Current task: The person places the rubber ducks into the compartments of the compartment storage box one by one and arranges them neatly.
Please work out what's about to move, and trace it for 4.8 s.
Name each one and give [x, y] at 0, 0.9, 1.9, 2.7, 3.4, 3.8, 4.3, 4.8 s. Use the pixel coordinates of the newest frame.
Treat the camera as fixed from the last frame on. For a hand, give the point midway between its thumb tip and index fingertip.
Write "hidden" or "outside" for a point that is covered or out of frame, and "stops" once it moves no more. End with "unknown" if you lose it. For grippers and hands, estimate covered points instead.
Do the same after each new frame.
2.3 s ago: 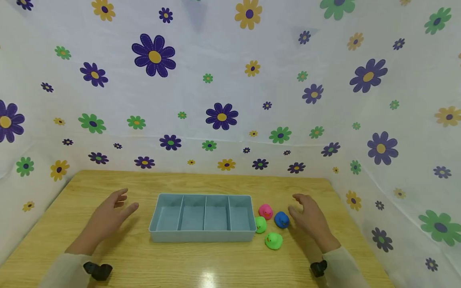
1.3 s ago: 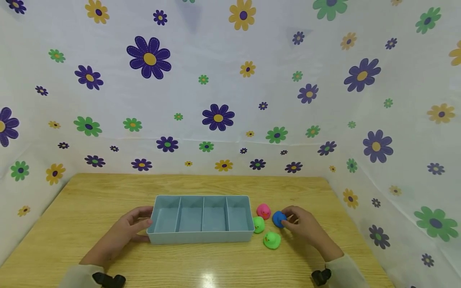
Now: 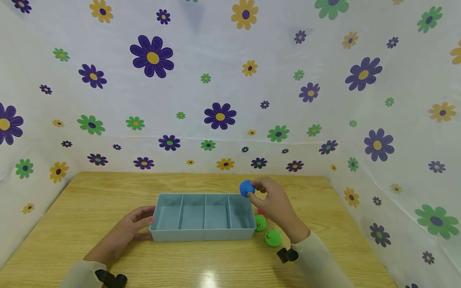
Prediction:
blue rubber duck: [247, 189] [168, 208] [167, 218] stops
right hand: [250, 189] [170, 205] [168, 212] [209, 202] [263, 213] [259, 219] stops

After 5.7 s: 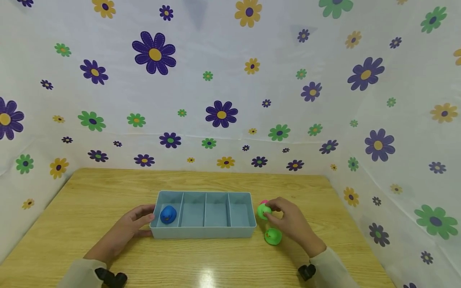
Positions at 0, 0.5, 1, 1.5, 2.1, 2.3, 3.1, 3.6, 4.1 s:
green rubber duck: [264, 211] [259, 205] [233, 198] [196, 204] [195, 211] stops
right hand: [265, 209] [259, 203] [235, 198] [198, 202] [194, 208] [193, 208] [193, 211] [195, 211] [239, 197]

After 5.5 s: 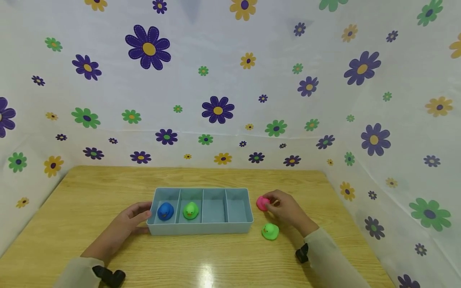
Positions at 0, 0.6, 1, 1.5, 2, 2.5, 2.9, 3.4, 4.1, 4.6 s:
pink rubber duck: [263, 203] [263, 203] [264, 203] [263, 192] [254, 188] [241, 190] [229, 194] [217, 199] [215, 210] [215, 210]
right hand: [264, 200] [264, 200] [265, 200] [263, 191] [255, 188] [242, 190] [231, 194] [219, 199] [214, 207] [214, 208]

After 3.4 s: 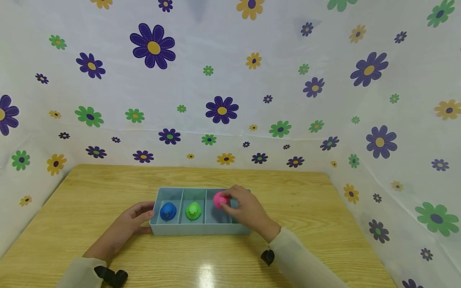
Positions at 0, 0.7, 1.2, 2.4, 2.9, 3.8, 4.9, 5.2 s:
pink rubber duck: [220, 200] [218, 210] stops
right hand: [222, 200] [217, 208] [217, 208] [219, 205] [250, 209] [269, 229] [270, 228] [270, 225]

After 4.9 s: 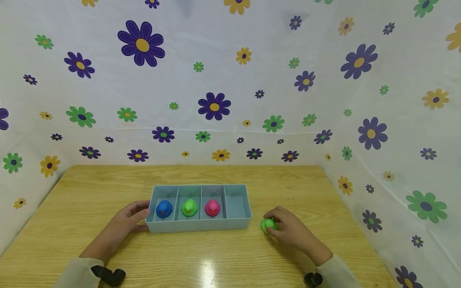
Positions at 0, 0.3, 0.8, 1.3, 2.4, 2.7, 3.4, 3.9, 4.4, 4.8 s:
green rubber duck: [268, 226] [268, 225] [268, 223] [269, 221] [268, 206] [265, 200] [247, 194] [240, 198] [235, 203] [234, 206]
right hand: [265, 222] [265, 220] [267, 217] [268, 217] [268, 203] [265, 198] [249, 194] [240, 197] [235, 202] [234, 204]

